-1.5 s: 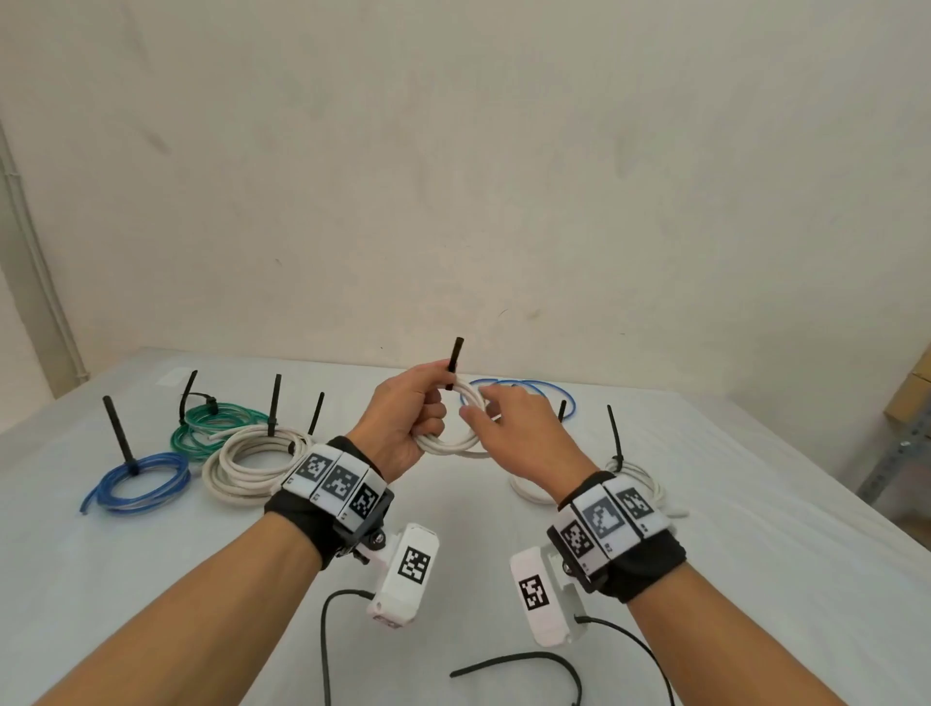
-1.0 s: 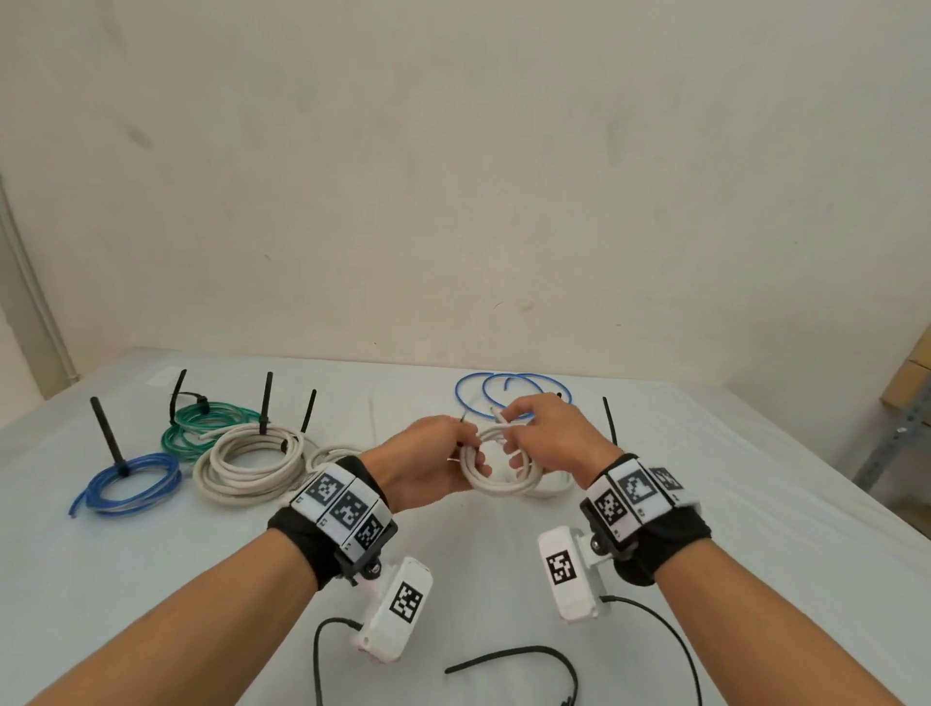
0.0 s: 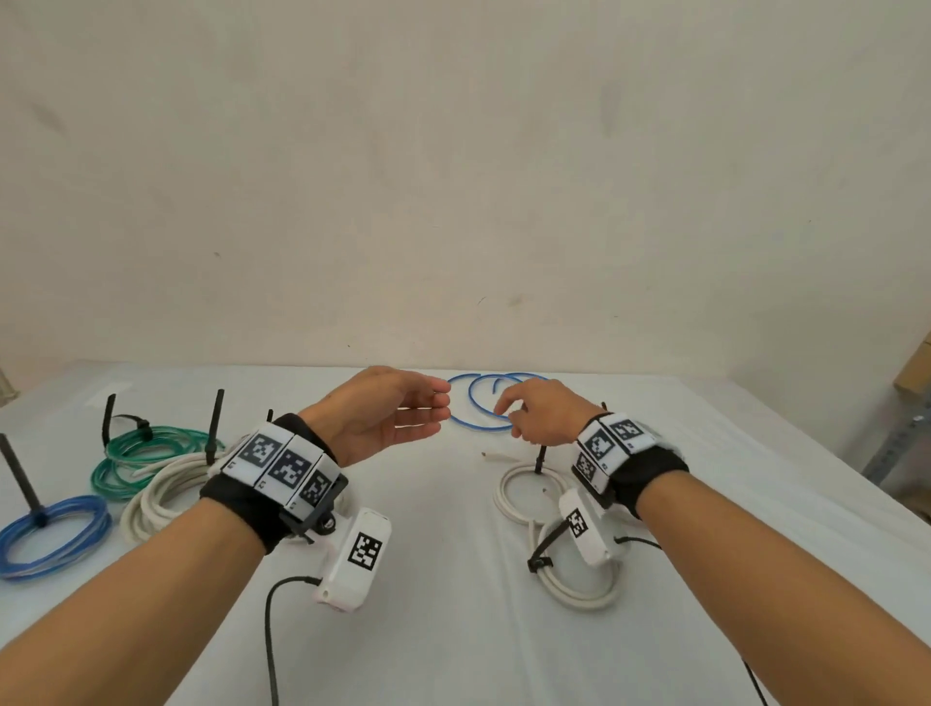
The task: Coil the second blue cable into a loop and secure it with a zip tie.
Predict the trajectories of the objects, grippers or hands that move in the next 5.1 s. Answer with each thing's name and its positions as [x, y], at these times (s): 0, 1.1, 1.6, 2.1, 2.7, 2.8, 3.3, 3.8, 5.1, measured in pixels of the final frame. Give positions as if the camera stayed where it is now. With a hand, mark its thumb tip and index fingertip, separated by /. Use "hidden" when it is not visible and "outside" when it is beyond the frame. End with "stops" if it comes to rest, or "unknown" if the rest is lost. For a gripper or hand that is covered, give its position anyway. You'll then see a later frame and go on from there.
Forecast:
blue cable: [492, 400] [436, 383] [353, 388] [355, 404] [359, 434] [368, 431] [394, 395] [396, 415] [374, 414]
left hand: [433, 390]/[448, 393] [393, 281]/[405, 282] [354, 339]/[348, 356] [396, 376]/[412, 406] [389, 310]/[376, 347] [370, 267]/[356, 308] [401, 289]/[416, 326] [407, 315]/[407, 344] [392, 297]/[382, 319]
right hand: [518, 416]/[498, 416] [456, 354]/[449, 363] [421, 331]/[409, 318] [417, 347]/[404, 346] [429, 336]/[404, 337] [428, 332]/[400, 334] [454, 284]/[429, 297] [456, 318]/[433, 311] [447, 313]/[416, 307]

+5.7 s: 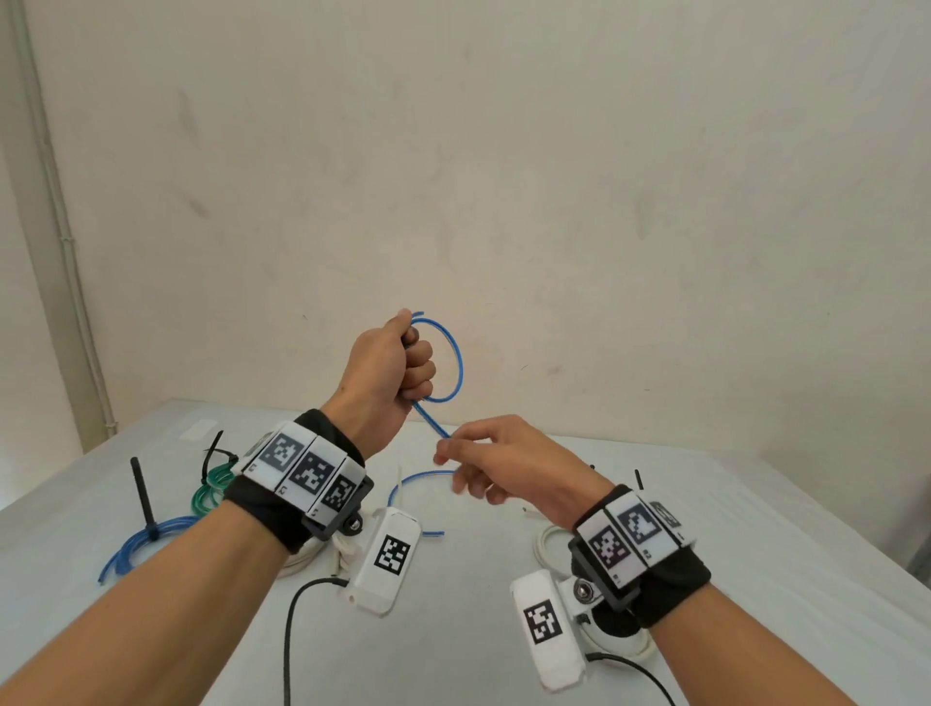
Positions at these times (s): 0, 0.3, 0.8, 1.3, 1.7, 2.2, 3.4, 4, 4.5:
blue cable: [433, 408] [459, 408] [458, 432] [444, 423] [440, 443] [453, 432] [463, 371] [473, 356] [466, 438]
left hand: [408, 316]/[401, 340] [454, 335]/[438, 362] [459, 368]/[436, 386] [450, 378]/[422, 390] [446, 388]/[422, 400] [457, 374]/[472, 402] [449, 301]/[449, 338] [437, 312]/[442, 339] [475, 385]/[462, 411]
right hand: [443, 443]/[438, 463] [487, 406]/[481, 397] [499, 405]/[485, 409] [487, 405]/[470, 378] [473, 406]/[456, 391] [477, 394]/[468, 374] [506, 339]/[490, 342] [505, 392]/[512, 355] [542, 383]/[521, 349]

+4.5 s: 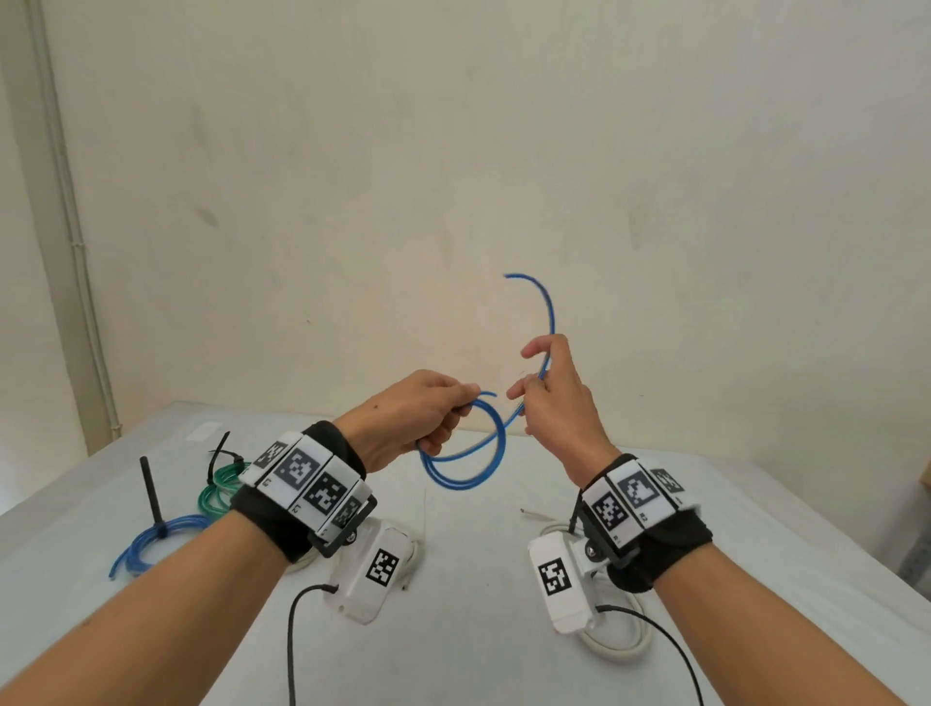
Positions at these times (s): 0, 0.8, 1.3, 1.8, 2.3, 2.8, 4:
blue cable: [467, 438] [482, 454] [474, 452] [464, 428] [452, 428] [444, 402] [438, 473]
left hand: [475, 388]/[463, 412] [455, 387]/[490, 435] [464, 359]/[485, 416] [447, 388]/[448, 397] [432, 383]/[426, 396] [414, 354]/[412, 377] [448, 394]/[446, 428]
right hand: [540, 387]/[519, 353] [503, 381]/[492, 371] [464, 404]/[456, 400] [474, 386]/[510, 363] [481, 373]/[479, 408] [482, 373]/[471, 423] [466, 437]/[459, 438]

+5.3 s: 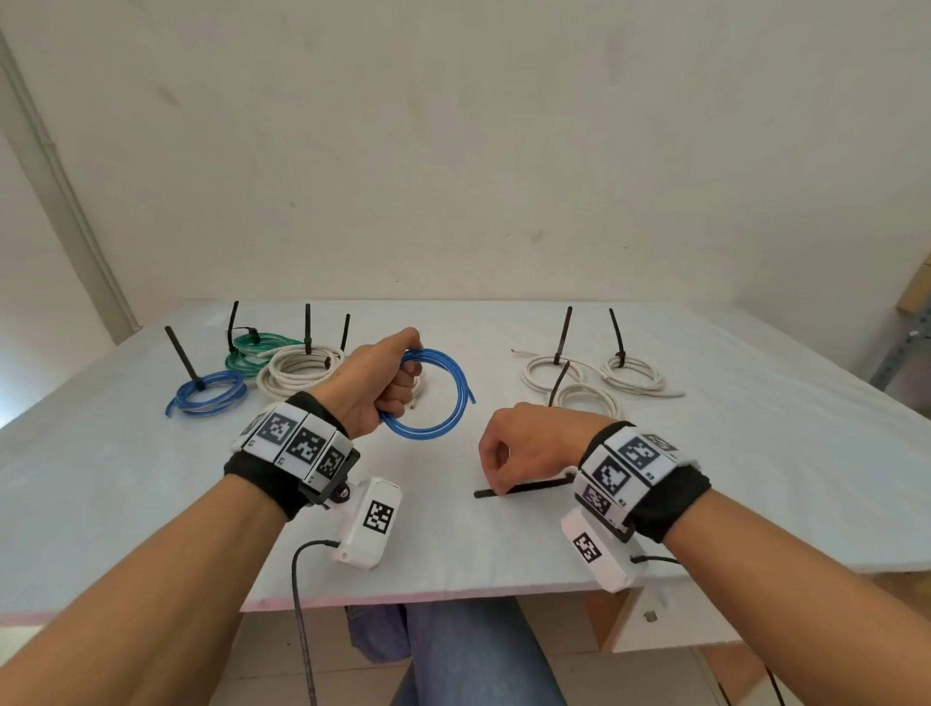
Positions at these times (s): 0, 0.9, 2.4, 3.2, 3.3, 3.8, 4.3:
blue cable: [426, 393] [440, 285] [448, 292] [446, 295] [446, 296] [442, 295] [443, 306]
black zip tie: [527, 486] [454, 248] [453, 246] [456, 249] [456, 250] [452, 248] [458, 261]
left hand: [422, 349]/[407, 364] [412, 250]/[424, 265] [441, 237]/[460, 236] [445, 240]/[463, 243] [448, 242]/[464, 244] [442, 242]/[459, 245] [445, 255]/[464, 263]
right hand: [498, 484]/[498, 486] [465, 235]/[463, 243] [463, 239]/[452, 251] [463, 242]/[454, 254] [464, 239]/[456, 251] [463, 247]/[465, 240] [463, 245]/[460, 246]

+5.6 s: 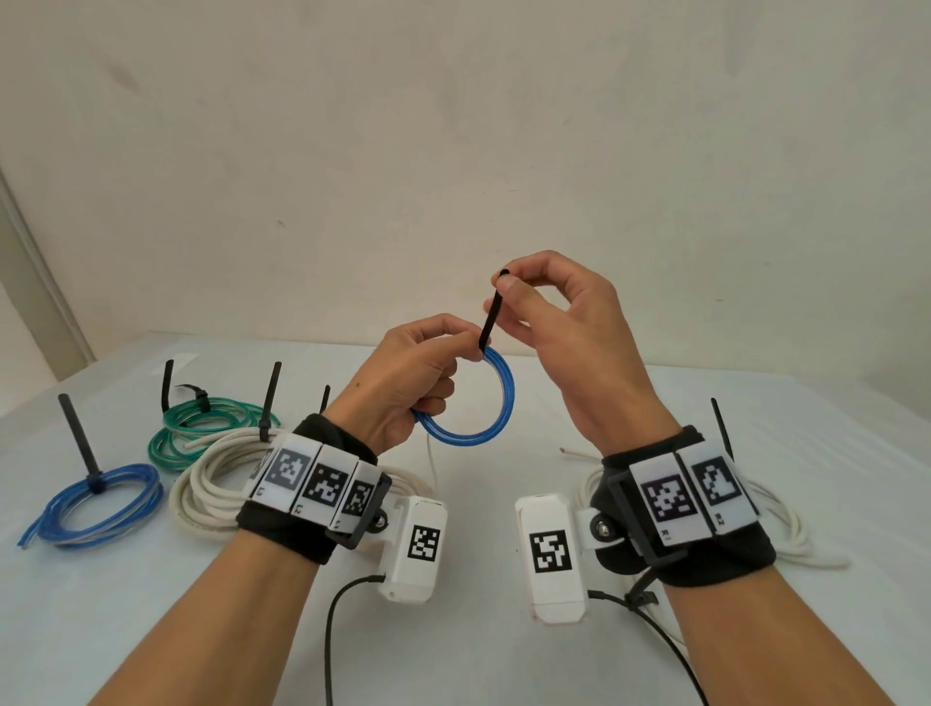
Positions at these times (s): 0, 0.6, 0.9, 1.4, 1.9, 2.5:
blue cable: [465, 395] [480, 395] [484, 397] [467, 390] [489, 386] [503, 481]
black zip tie: [492, 313] [512, 310] [529, 308] [487, 290] [497, 299] [495, 415]
left hand: [476, 355]/[488, 346] [492, 361]/[500, 347] [509, 366]/[509, 352] [481, 355]/[484, 339] [481, 359]/[489, 358] [449, 329]/[469, 339]
right hand: [506, 279]/[500, 282] [523, 272]/[517, 276] [550, 264]/[542, 266] [503, 284]/[504, 282] [518, 358]/[508, 355] [516, 444]/[523, 433]

